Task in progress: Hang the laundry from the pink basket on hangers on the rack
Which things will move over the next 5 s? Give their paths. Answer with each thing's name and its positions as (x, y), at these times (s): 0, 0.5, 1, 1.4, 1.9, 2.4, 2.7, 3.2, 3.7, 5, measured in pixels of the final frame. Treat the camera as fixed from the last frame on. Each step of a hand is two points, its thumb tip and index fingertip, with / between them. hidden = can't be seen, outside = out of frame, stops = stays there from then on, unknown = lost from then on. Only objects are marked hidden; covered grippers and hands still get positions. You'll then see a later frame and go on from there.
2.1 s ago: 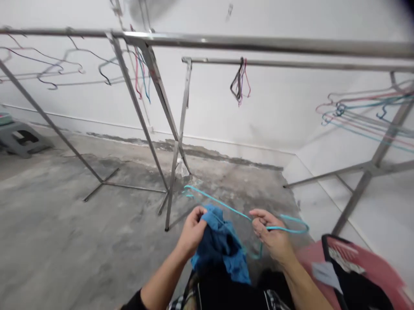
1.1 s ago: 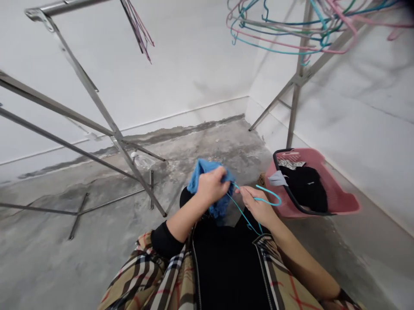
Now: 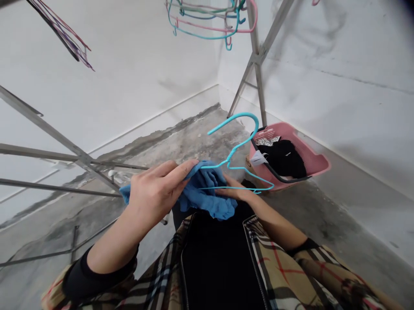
blue ruffled dress: (201, 194) (197, 188) (190, 191) (194, 190) (197, 185) (207, 176) (201, 182) (212, 187) (226, 181) (92, 166)
turquoise hanger: (226, 172) (189, 167) (167, 169) (172, 172) (170, 167) (163, 163) (169, 167) (174, 172) (209, 150) outside
left hand: (186, 173)/(195, 162) (158, 172)/(160, 162) (135, 171)/(127, 166) (139, 176)/(136, 173) (151, 173)/(151, 169) (142, 171)/(144, 172) (148, 172)/(151, 172) (159, 179)/(162, 173) (142, 172)/(146, 171) outside
right hand: (214, 191)/(210, 174) (241, 177)/(233, 169) (237, 181)/(223, 175) (242, 174)/(229, 160) (237, 172)/(234, 150) (237, 164)/(235, 156) (227, 167)/(220, 158) (219, 168)/(220, 173) (252, 157)/(247, 154) (215, 192)/(211, 188)

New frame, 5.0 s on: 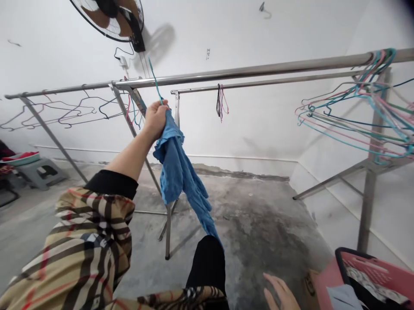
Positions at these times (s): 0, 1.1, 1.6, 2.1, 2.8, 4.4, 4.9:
black top with white lace collar: (375, 280) outside outside outside outside (290, 257) (273, 260)
left hand: (165, 106)/(169, 105) (259, 244)/(254, 239) (262, 260)/(255, 253) (280, 277)/(277, 266) (279, 186)/(279, 185) (270, 266)/(266, 229) (270, 229)/(275, 244)
right hand: (267, 285)/(261, 273) outside outside outside unknown

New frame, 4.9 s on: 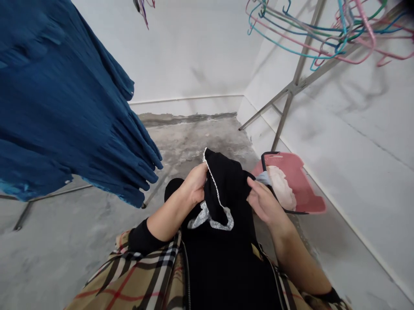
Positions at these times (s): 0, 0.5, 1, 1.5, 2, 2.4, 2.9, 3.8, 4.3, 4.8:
black top with white lace collar: (225, 188) (225, 189) (226, 205) (241, 190) (240, 184) (207, 174) (187, 196) (181, 196) (193, 179) (200, 179)
white hanger: hidden hidden hidden hidden hidden outside outside (274, 115) (244, 189) (253, 198)
left hand: (222, 159)/(226, 170) (229, 165)/(233, 172) (236, 182)/(234, 193) (221, 173)/(216, 168) (211, 175)/(215, 169) (194, 142)/(192, 137) (188, 159)/(184, 165) (182, 147)/(176, 147) (190, 142)/(188, 143) (201, 153)/(199, 152)

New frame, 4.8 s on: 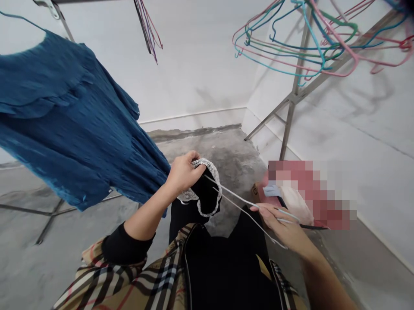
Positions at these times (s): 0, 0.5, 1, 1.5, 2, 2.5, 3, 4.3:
black top with white lace collar: (202, 189) (198, 185) (215, 171) (215, 173) (218, 199) (214, 191) (214, 194) (219, 201)
white hanger: (249, 207) (246, 211) (256, 200) (257, 205) (258, 193) (244, 168) (236, 169) (221, 168)
left hand: (202, 165)/(200, 164) (229, 195)/(229, 194) (201, 155)/(199, 148) (201, 135)/(194, 139) (237, 185)/(240, 163) (217, 167)/(221, 157) (205, 168)/(210, 159) (188, 175)/(188, 168)
right hand: (259, 206)/(249, 209) (246, 193)/(243, 203) (268, 191)/(259, 193) (270, 194)/(263, 200) (252, 180)/(243, 185) (266, 183)/(262, 185) (252, 184)/(250, 183) (276, 178)/(275, 174)

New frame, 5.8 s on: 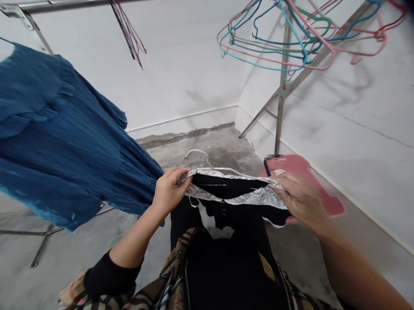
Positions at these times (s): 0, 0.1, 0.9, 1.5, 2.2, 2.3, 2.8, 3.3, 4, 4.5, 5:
black top with white lace collar: (226, 200) (226, 199) (233, 189) (180, 120) (161, 167) stops
white hanger: (213, 172) (214, 172) (209, 141) outside outside outside outside outside hidden hidden hidden
turquoise hanger: (265, 59) (265, 59) (265, 59) (265, 59) (265, 59) (265, 59) (259, 36) (214, 112) (235, 208) (237, 199) (241, 196)
left hand: (189, 176)/(190, 172) (186, 174)/(189, 170) (168, 173)/(153, 159) (181, 195)/(176, 181) (188, 193)/(187, 183) (186, 195)/(184, 185) (192, 195)/(190, 187) (191, 180)/(178, 165) (240, 204)/(242, 205) (233, 195)/(234, 198) (238, 189)/(237, 195)
right hand: (272, 187)/(267, 184) (271, 188)/(266, 187) (273, 160)/(265, 153) outside (136, 47)/(133, 28) (202, 44)/(201, 19) (286, 42)/(283, 49) (245, 127)/(240, 130) (265, 197)/(259, 195) unknown

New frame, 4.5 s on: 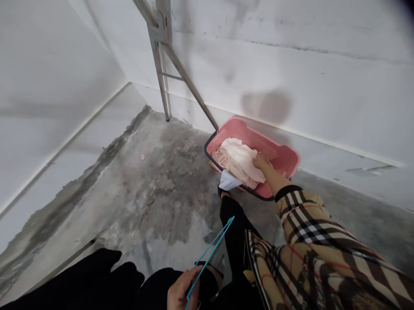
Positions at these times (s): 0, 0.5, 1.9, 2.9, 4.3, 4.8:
turquoise hanger: (208, 257) (210, 245) outside hidden outside outside
white knit garment: (243, 162) (244, 161) outside outside outside outside
left hand: (198, 277)/(203, 270) (199, 261)/(204, 258) outside outside outside outside

